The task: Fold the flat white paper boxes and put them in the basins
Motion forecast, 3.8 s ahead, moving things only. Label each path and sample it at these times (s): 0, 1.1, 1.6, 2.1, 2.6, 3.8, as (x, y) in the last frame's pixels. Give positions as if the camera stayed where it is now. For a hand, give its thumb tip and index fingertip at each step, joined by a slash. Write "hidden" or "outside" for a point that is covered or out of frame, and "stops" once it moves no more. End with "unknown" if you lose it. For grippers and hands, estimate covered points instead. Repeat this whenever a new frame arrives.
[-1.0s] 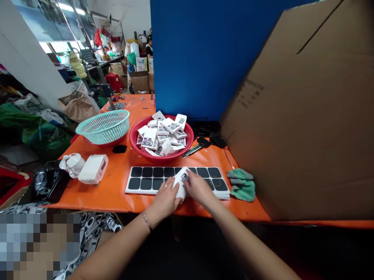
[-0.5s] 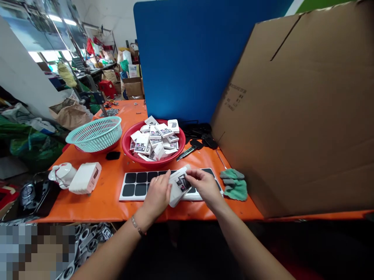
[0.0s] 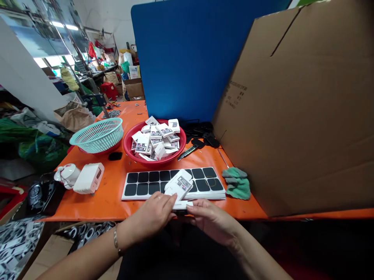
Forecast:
white printed paper box: (182, 207) (182, 256) (182, 260) (183, 261) (162, 144) hidden
white printed paper box: (179, 184) (179, 184) (179, 184) (179, 184) (179, 184) (175, 213)
left hand: (172, 210)/(178, 198) (177, 236)/(175, 232) (178, 231)/(179, 232) (179, 235)/(181, 239) (155, 197)/(153, 187) (169, 216)/(172, 204)
right hand: (186, 206)/(179, 208) (186, 236)/(182, 228) (183, 232)/(181, 236) (183, 234)/(184, 239) (182, 162)/(181, 154) (180, 212)/(171, 216)

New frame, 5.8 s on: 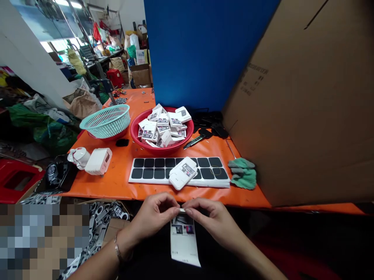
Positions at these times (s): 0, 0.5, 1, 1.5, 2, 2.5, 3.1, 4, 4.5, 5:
white printed paper box: (183, 236) (183, 233) (164, 121) hidden hidden hidden hidden hidden hidden hidden
white printed paper box: (183, 173) (183, 173) (183, 171) (186, 172) (190, 173) (188, 195) (183, 205) (183, 229) (182, 234) (171, 118)
left hand: (181, 209)/(178, 207) (176, 212)/(177, 209) (178, 187)/(181, 176) (178, 186)/(183, 176) (180, 173)/(188, 164) (179, 198)/(184, 185) (176, 194)/(178, 189) (181, 209)/(181, 207) (174, 213)/(178, 211) (179, 185)/(180, 171)
right hand: (185, 210)/(183, 211) (184, 211)/(179, 209) (186, 161)/(185, 155) (188, 164)/(189, 164) (198, 173)/(197, 171) (194, 198)/(183, 198) (184, 193)/(183, 187) (181, 208)/(182, 209) (183, 215)/(179, 212) (186, 169)/(185, 161)

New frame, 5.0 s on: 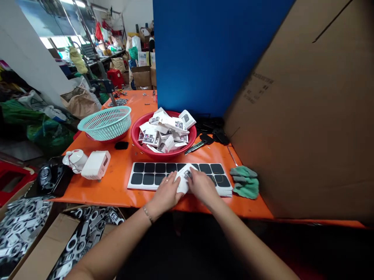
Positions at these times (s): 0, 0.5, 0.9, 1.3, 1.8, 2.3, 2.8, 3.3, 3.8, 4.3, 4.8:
white printed paper box: (185, 178) (188, 175) (189, 210) (182, 198) (184, 222) (191, 245) (194, 250) (173, 144) (166, 128) stops
white printed paper box: hidden hidden (199, 177) (199, 177) (199, 177) (199, 177) (199, 177) (199, 177) (187, 178) (198, 194) (190, 198)
left hand: (180, 193)/(181, 179) (179, 175)/(184, 167) (179, 208)/(184, 196) (173, 190)/(174, 202) (180, 215)/(176, 197) (185, 221)/(188, 207) (188, 223)/(193, 225) (160, 186)/(160, 174) (180, 192)/(185, 184) (179, 189)/(190, 181) (179, 198)/(178, 208)
right hand: (188, 177)/(186, 168) (196, 178)/(194, 173) (199, 221)/(185, 208) (192, 196)/(188, 185) (192, 211)/(191, 197) (194, 222)/(190, 213) (193, 221)/(192, 227) (193, 158)/(192, 148) (191, 174)/(190, 167) (201, 201)/(191, 192) (197, 198)/(192, 190)

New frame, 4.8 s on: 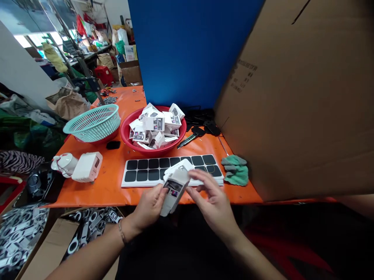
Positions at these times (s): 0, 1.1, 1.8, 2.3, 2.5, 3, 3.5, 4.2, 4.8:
white printed paper box: (174, 191) (174, 236) (174, 245) (143, 142) stops
white printed paper box: (180, 167) (180, 167) (180, 167) (180, 167) (176, 173) (177, 168) (176, 198) (176, 212) (176, 234)
left hand: (169, 192)/(169, 202) (168, 217)/(170, 205) (167, 223)/(169, 227) (159, 177)/(159, 166) (175, 185)/(176, 171) (173, 171)/(175, 159) (173, 201)/(176, 191) (170, 204)/(172, 196) (171, 214)/(173, 209)
right hand: (184, 190)/(181, 182) (178, 217)/(173, 206) (174, 225)/(171, 226) (171, 150)/(170, 143) (183, 171)/(181, 163) (185, 164)/(187, 159) (181, 196)/(175, 200) (182, 206)/(180, 192) (183, 213)/(180, 206)

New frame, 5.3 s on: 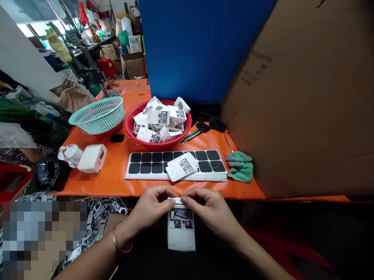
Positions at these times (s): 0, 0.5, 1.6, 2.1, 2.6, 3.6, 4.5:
white printed paper box: (181, 225) (180, 225) (174, 130) stops
white printed paper box: (182, 166) (182, 166) (182, 165) (184, 166) (191, 180) (181, 202) (186, 233)
left hand: (178, 202)/(179, 202) (175, 203)/(177, 207) (179, 177)/(181, 165) (178, 175)/(179, 159) (181, 187)/(189, 171) (175, 192)/(175, 202) (183, 211)/(183, 207)
right hand: (180, 198)/(181, 202) (180, 202)/(182, 207) (186, 164)/(185, 158) (187, 163)/(190, 161) (195, 181)/(189, 177) (187, 194)/(187, 183) (191, 209)/(188, 207)

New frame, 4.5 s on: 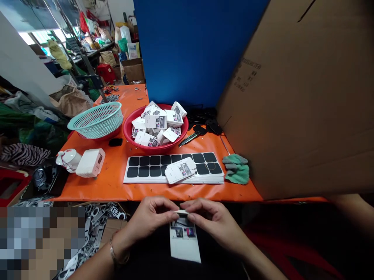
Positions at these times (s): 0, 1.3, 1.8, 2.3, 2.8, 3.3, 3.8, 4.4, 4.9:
white printed paper box: (184, 236) (152, 139) (124, 135) stops
white printed paper box: (181, 170) (181, 170) (181, 170) (181, 170) (181, 170) (188, 166) (182, 166) (182, 161) (187, 168)
mint green plastic basket: (96, 120) (96, 120) (95, 118) (85, 86) (212, 134) (207, 131) stops
red plastic basin of paper boxes: (155, 128) (155, 128) (156, 128) (140, 128) (144, 127) stops
left hand: (180, 213)/(180, 210) (149, 152)/(152, 136) (94, 121)/(104, 126) (78, 115)/(75, 119) (199, 142)/(196, 148) (184, 180)/(182, 159) (181, 173)/(180, 155) (181, 169)/(185, 157) (185, 174)/(186, 180)
right hand: (187, 212)/(185, 210) (158, 157)/(160, 152) (171, 139)/(176, 141) (138, 156)/(140, 154) (233, 156)/(229, 158) (195, 170)/(193, 166) (186, 164)/(186, 161) (181, 162)/(184, 164) (188, 166)/(188, 169)

